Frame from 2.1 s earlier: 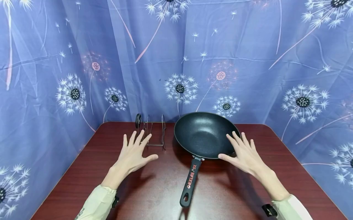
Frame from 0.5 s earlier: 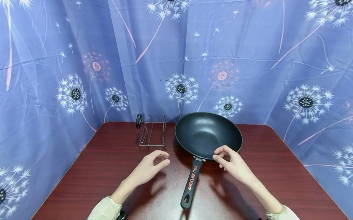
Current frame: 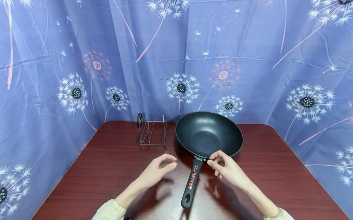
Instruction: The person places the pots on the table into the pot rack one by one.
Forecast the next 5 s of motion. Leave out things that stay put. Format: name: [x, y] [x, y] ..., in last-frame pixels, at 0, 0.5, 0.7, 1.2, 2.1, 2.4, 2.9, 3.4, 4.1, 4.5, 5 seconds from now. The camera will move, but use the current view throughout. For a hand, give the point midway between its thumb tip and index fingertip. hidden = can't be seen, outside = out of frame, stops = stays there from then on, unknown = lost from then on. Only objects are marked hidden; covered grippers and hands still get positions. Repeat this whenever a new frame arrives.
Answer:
black wok with long handle: [207, 137] [207, 137] [207, 137] [207, 137] [207, 138] [207, 138] [207, 138] [207, 137] [208, 132] [209, 123] [205, 117]
left hand: [178, 163] [185, 170] [188, 173] [194, 177] [201, 178] [200, 175] [200, 175] [202, 175] [203, 173] [201, 165] [199, 163]
right hand: [211, 162] [206, 165] [204, 165] [201, 166] [196, 168] [196, 168] [196, 168] [195, 168] [195, 164] [194, 158] [191, 155]

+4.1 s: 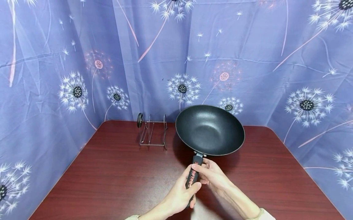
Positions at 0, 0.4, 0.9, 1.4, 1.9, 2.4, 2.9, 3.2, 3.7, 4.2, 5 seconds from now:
black wok with long handle: [208, 133] [210, 124] [206, 118] [203, 113] [199, 107] [196, 103] [194, 96] [192, 93] [187, 91] [176, 91] [169, 90]
left hand: [203, 173] [201, 166] [200, 164] [197, 163] [194, 160] [191, 160] [188, 158] [186, 159] [184, 161] [177, 163] [172, 163]
right hand: [195, 165] [194, 158] [192, 156] [190, 156] [188, 152] [186, 151] [183, 147] [183, 146] [181, 146] [174, 147] [167, 147]

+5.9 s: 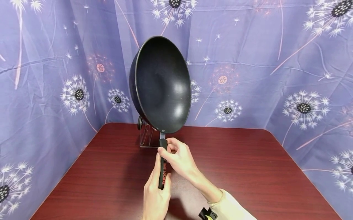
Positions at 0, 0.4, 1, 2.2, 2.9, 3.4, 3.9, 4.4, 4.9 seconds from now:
black wok with long handle: [161, 88] [158, 86] [151, 82] [151, 91] [152, 97] [153, 102] [157, 106] [160, 108] [159, 112]
left hand: [165, 165] [161, 165] [154, 164] [152, 164] [154, 164] [155, 164] [158, 163] [162, 163] [163, 164]
right hand: [161, 149] [158, 148] [150, 146] [149, 147] [150, 148] [151, 149] [155, 149] [158, 149] [158, 151]

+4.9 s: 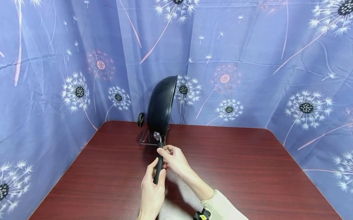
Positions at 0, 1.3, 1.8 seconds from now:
black wok with long handle: [161, 111] [167, 116] [168, 117]
left hand: [164, 163] [169, 167] [171, 168]
right hand: [159, 150] [165, 155] [165, 156]

